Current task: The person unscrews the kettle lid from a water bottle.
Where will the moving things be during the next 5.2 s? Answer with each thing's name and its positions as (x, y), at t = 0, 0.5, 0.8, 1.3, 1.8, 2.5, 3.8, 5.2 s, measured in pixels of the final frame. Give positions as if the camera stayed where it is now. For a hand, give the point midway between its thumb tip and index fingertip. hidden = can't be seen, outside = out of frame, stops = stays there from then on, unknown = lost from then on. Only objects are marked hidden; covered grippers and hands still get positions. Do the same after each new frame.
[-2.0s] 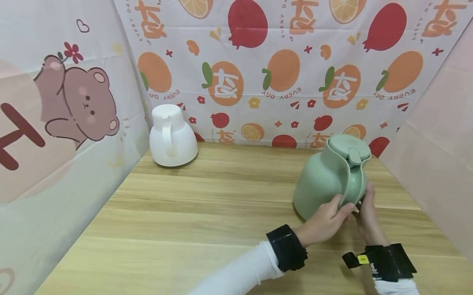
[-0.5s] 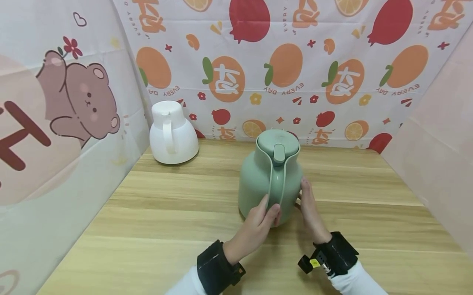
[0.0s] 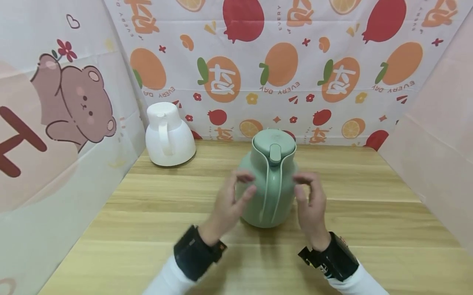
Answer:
left hand: (246, 182) (268, 151) (267, 150) (272, 151) (281, 149) (271, 146) (267, 142) (269, 147)
right hand: (283, 177) (257, 189) (261, 189) (262, 189) (262, 188) (260, 190) (266, 185) (266, 188)

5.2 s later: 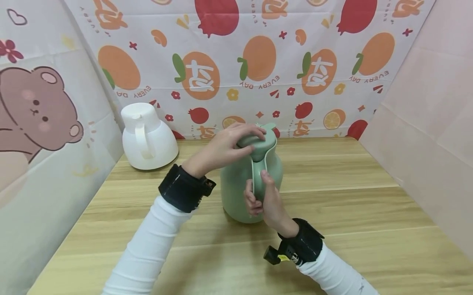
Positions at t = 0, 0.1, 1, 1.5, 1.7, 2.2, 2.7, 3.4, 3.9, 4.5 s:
left hand: (247, 143) (249, 143) (249, 141) (247, 142) (249, 142) (250, 144) (248, 145) (246, 143) (253, 141) (229, 132)

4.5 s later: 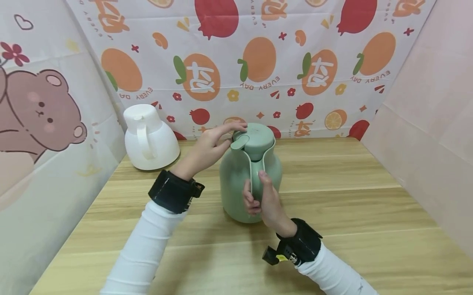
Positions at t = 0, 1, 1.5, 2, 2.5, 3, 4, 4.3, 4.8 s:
green kettle: (251, 178) (251, 179) (251, 179) (252, 179) (251, 179) (251, 178) (249, 174) (254, 173) (273, 166)
green and grey kettle lid: (254, 138) (257, 138) (260, 138) (261, 137) (260, 131) (238, 116) (197, 156) (203, 164) (221, 168)
left hand: (227, 133) (249, 141) (264, 141) (263, 140) (260, 130) (224, 98) (174, 142) (182, 151) (200, 157)
right hand: (244, 186) (244, 186) (244, 187) (243, 187) (244, 187) (244, 186) (245, 184) (255, 180) (273, 172)

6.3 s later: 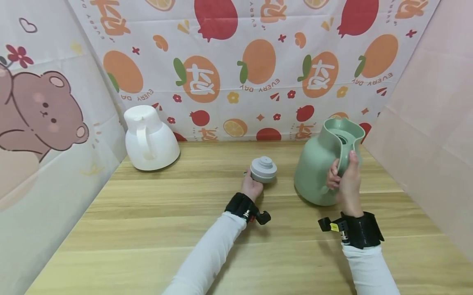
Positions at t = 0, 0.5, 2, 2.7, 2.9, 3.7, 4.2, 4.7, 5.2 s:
green and grey kettle lid: (263, 170) (276, 172) (287, 170) stops
left hand: (240, 166) (250, 167) (262, 173) unknown
right hand: (333, 162) (336, 162) (341, 161) (341, 161) (341, 162) (349, 158) (202, 152) (137, 150) (131, 150)

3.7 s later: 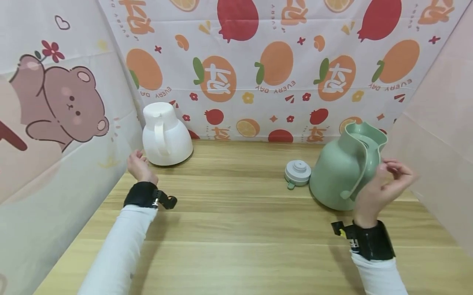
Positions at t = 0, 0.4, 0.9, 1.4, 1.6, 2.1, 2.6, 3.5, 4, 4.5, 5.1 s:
white kettle: (166, 136) (166, 136) (166, 136) (168, 136) (169, 139) (176, 145) (185, 150) (212, 161) (229, 168) (241, 173) (252, 178)
left hand: (126, 149) (127, 147) (131, 141) (135, 141) (134, 141) (138, 143) (145, 148) (174, 158) (191, 163) (203, 167) (213, 172)
right hand: (369, 163) (220, 151) (155, 146) (150, 145) (152, 145) (155, 149) (165, 155) (196, 169) (216, 179) (229, 185) (240, 193)

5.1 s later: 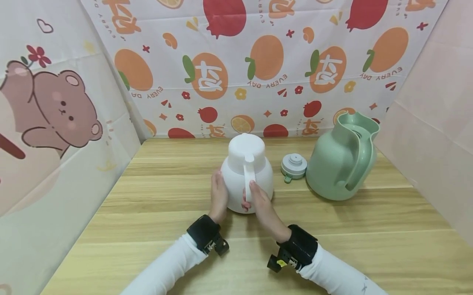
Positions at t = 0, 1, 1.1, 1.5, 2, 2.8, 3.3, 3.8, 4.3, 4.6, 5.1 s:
left hand: (208, 170) (214, 175) (214, 174) (223, 140) (256, 163) (254, 160) (255, 160) (257, 160) (259, 159) (261, 158) (263, 156)
right hand: (235, 190) (243, 197) (243, 196) (243, 197) (243, 197) (237, 199) (236, 198) (237, 200) (235, 199) stops

